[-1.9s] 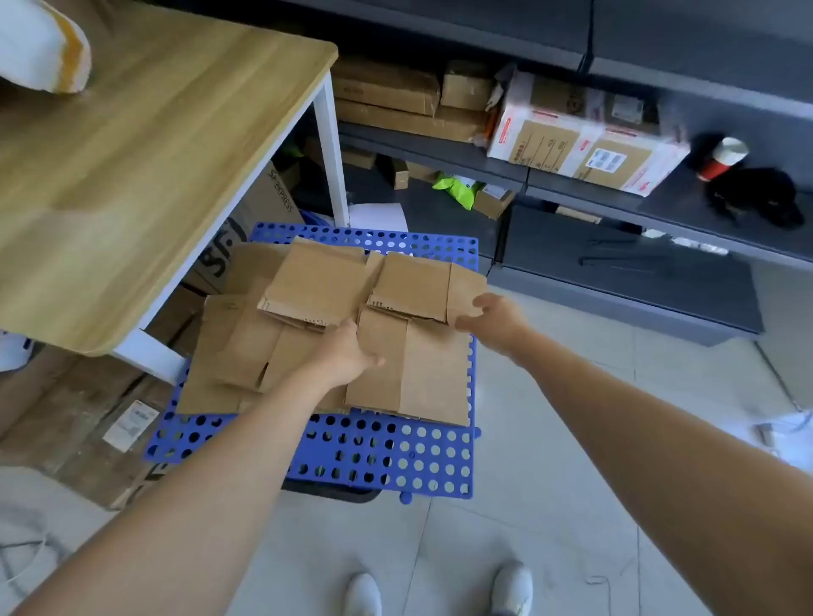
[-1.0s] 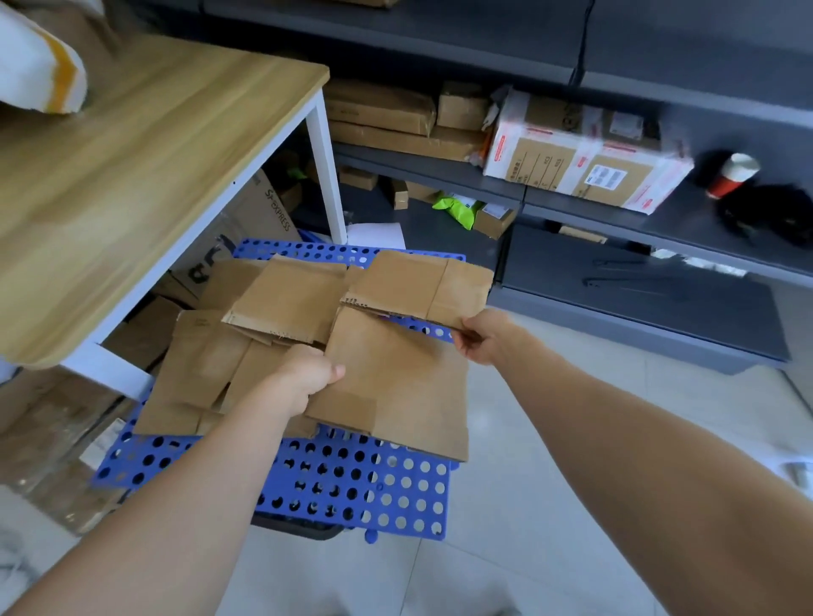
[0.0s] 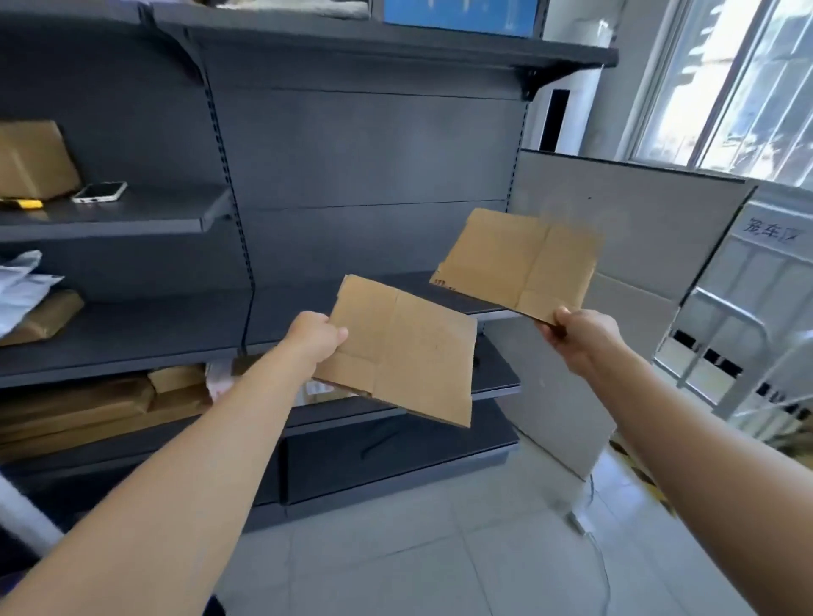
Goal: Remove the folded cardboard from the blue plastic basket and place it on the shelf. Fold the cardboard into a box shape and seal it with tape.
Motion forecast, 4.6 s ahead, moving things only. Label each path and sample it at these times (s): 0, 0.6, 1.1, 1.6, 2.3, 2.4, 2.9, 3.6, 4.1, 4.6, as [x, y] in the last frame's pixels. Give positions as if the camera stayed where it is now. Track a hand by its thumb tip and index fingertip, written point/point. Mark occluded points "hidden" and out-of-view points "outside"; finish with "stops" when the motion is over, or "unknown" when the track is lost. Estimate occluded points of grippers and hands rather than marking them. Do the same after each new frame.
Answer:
small brown cardboard box with printed edge: [518, 264] [544, 230] [505, 224] [482, 242] [464, 261] [462, 260] [475, 250] [465, 267] stops
plain brown cardboard box: [400, 348] [454, 284] [439, 278] [435, 288] [409, 287] [410, 284] [404, 269] stops
left hand: [343, 328]/[332, 326] [419, 265]/[408, 267] [411, 265]/[400, 268] [410, 278]/[399, 280] [384, 283]/[371, 285] [393, 275]/[379, 274] [483, 251]/[472, 250] [457, 254]/[459, 257] [457, 249]/[449, 260] [451, 253]/[433, 261]
right hand: [554, 313]/[557, 309] [568, 263]/[570, 262] [529, 248]/[532, 249] [505, 261]/[511, 265] [495, 261]/[495, 263] [494, 258]/[494, 261] [495, 228]/[494, 229] [473, 245]/[481, 253] [475, 249]/[479, 251] [477, 250]/[478, 246]

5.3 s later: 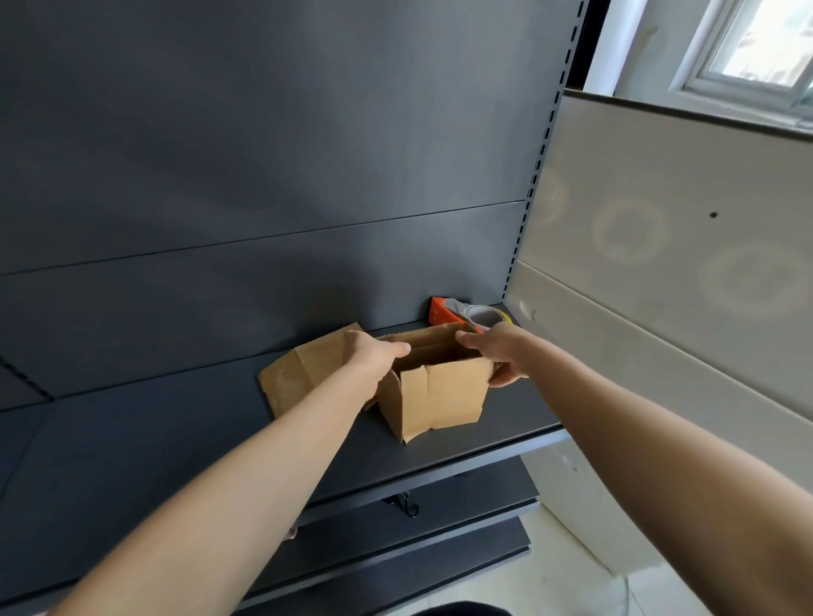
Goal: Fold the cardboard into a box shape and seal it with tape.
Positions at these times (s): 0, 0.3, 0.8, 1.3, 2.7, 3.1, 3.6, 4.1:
small brown cardboard box with printed edge: [437, 384] [454, 390] [458, 387] [455, 383] [444, 382] [443, 379] stops
left hand: [407, 347]/[355, 334] [428, 365]/[401, 345] [425, 359]/[416, 339] [417, 355]/[409, 332] [424, 371]/[422, 347] [429, 375]/[421, 344] [430, 375]/[415, 343] [435, 364]/[423, 343]
right hand: [452, 337]/[475, 347] [458, 330]/[481, 353] [474, 327]/[486, 347] [478, 325]/[488, 348] [491, 351]/[479, 357] [481, 355]/[479, 358] [478, 360]/[477, 352] [468, 349]/[470, 351]

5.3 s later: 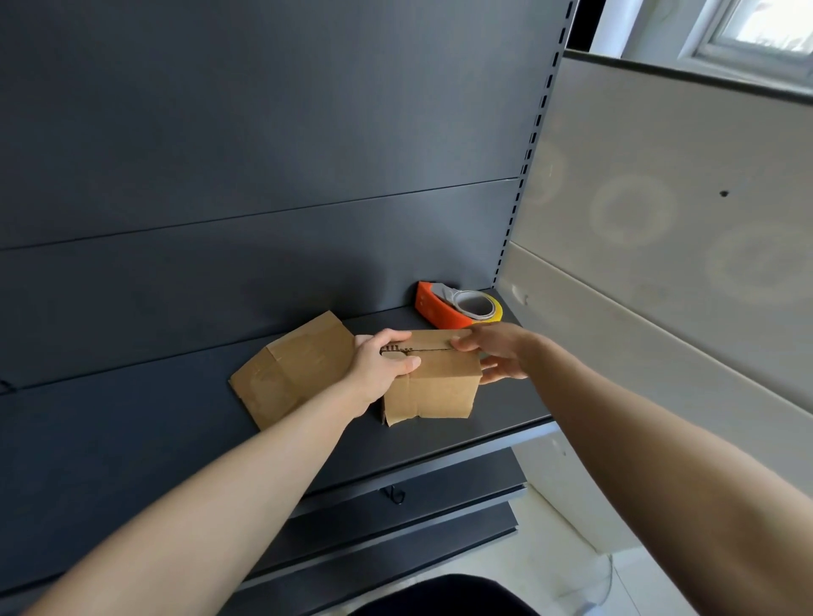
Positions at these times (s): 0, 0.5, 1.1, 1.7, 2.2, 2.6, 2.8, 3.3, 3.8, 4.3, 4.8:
small brown cardboard box with printed edge: [432, 375] [433, 371] [437, 368] [443, 358] [432, 372] [416, 391] stops
orange tape dispenser with yellowish tape roll: [457, 306] [457, 306] [457, 306] [452, 302] [479, 301] [471, 305] [469, 307] [461, 319] [450, 324] [463, 331] [499, 328]
left hand: [418, 359]/[414, 337] [410, 354]/[402, 320] [419, 340]/[409, 329] [414, 342]/[405, 331] [422, 341]/[409, 336] [376, 271]/[412, 307] [408, 295]/[408, 308] [395, 340]/[401, 333] [367, 339]/[370, 346] [392, 348]/[389, 341] [371, 343]/[376, 345]
right hand: [450, 349]/[452, 344] [448, 349]/[455, 338] [447, 341]/[456, 337] [470, 303]/[461, 300] [487, 261]/[485, 288] [473, 262]/[477, 292] [468, 264]/[474, 293] [447, 275]/[472, 307] [430, 292]/[453, 307] [444, 301]/[470, 314] [473, 299]/[502, 310]

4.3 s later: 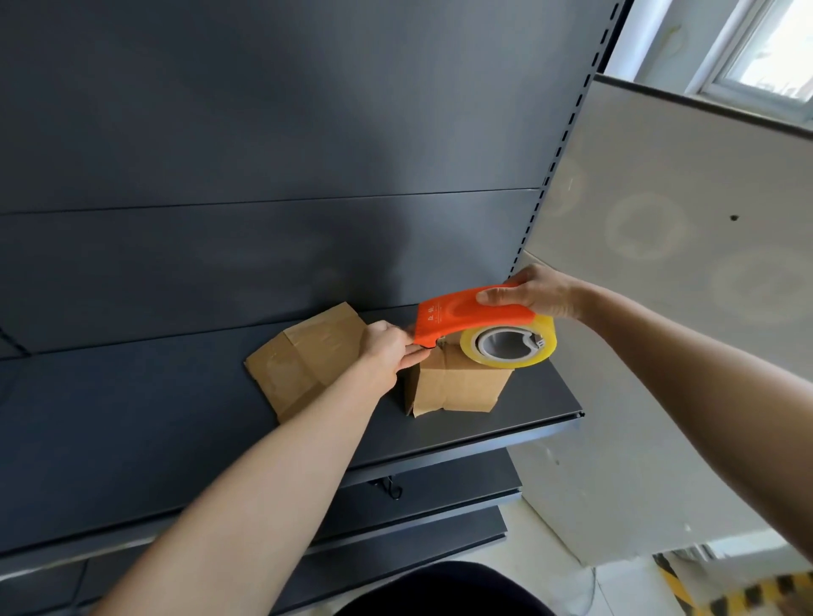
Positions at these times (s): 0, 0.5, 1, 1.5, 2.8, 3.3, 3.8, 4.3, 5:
small brown cardboard box with printed edge: [457, 378] [457, 378] [457, 378] [457, 378] [457, 378] [457, 378] [481, 355] [484, 361] [511, 352]
orange tape dispenser with yellowish tape roll: [486, 325] [520, 325] [522, 316] [539, 303] [519, 315] [518, 314] [516, 314] [515, 314] [522, 308]
left hand: [414, 338]/[411, 331] [393, 332]/[398, 334] [395, 325]/[393, 321] [405, 299]/[408, 307] [397, 329]/[390, 327] [395, 343]/[392, 347] [418, 352]/[425, 372] [418, 371]/[409, 371] [470, 357]/[448, 315]
right hand: [473, 294]/[494, 310] [499, 295]/[524, 309] [496, 285]/[524, 295] [516, 269]/[540, 283] [491, 286]/[518, 296] [491, 286]/[518, 297] [489, 288]/[517, 296] [487, 289]/[513, 297] [498, 284]/[523, 296]

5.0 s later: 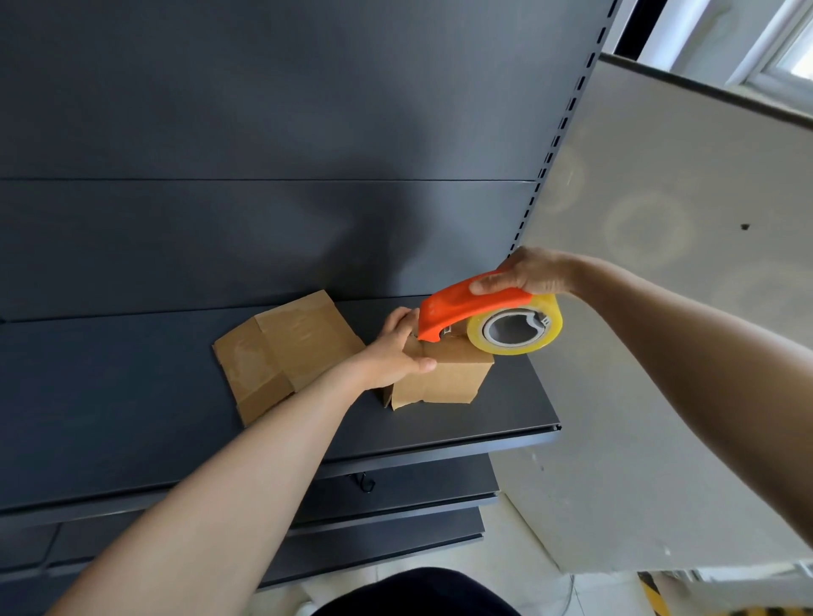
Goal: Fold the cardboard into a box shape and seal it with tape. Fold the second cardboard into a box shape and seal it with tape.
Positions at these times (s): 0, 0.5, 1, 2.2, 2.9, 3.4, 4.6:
small brown cardboard box with printed edge: [440, 370] [443, 360] [442, 360] [447, 360] [454, 368] [458, 377] [293, 324]
orange tape dispenser with yellowish tape roll: [490, 314] [622, 316] [578, 339] [478, 322] [489, 321] stops
left hand: [436, 360]/[420, 313] [431, 361]/[418, 310] [431, 362]/[418, 309] [437, 364]/[425, 313] [431, 336]/[407, 340] [436, 343]/[420, 354] [241, 323]/[228, 313]
right hand: [465, 285]/[496, 300] [602, 299]/[619, 305] [552, 328]/[577, 330] [491, 327]/[489, 326] [474, 337]/[487, 336] [484, 350]/[504, 360] [365, 251]/[346, 295]

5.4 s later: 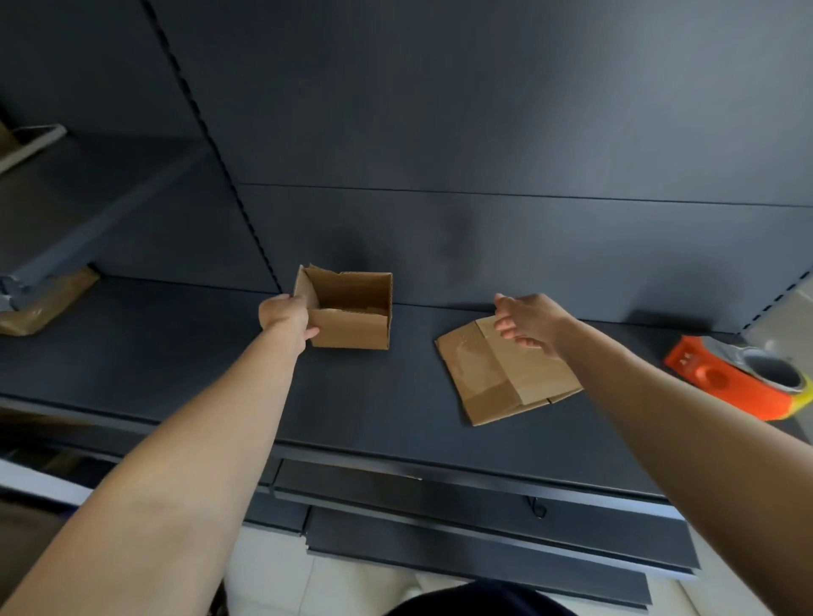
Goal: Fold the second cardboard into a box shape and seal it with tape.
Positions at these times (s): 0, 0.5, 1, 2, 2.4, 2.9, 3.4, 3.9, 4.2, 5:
small brown cardboard box with printed edge: [346, 309] [310, 294] [316, 287] stops
plain brown cardboard box: [507, 368] [507, 368] [507, 368] [575, 345] [603, 359] [608, 357] [612, 378] [616, 379] [616, 383] [630, 388]
left hand: [302, 300]/[294, 296] [263, 292]/[262, 287] [297, 279]/[296, 266] [564, 331]/[525, 339] [585, 318]/[534, 312] [599, 328]/[552, 308] [603, 320]/[581, 330] [610, 349]/[578, 353] [577, 338]/[566, 337] [605, 339]/[588, 334]
right hand: [497, 296]/[491, 320] [464, 307]/[469, 324] [476, 302]/[482, 318] [642, 342]/[644, 343] [644, 321]/[658, 357] [652, 309]/[665, 345] [675, 318]/[672, 345] [657, 338]/[661, 339] [665, 365]/[659, 350] [665, 383]/[665, 368]

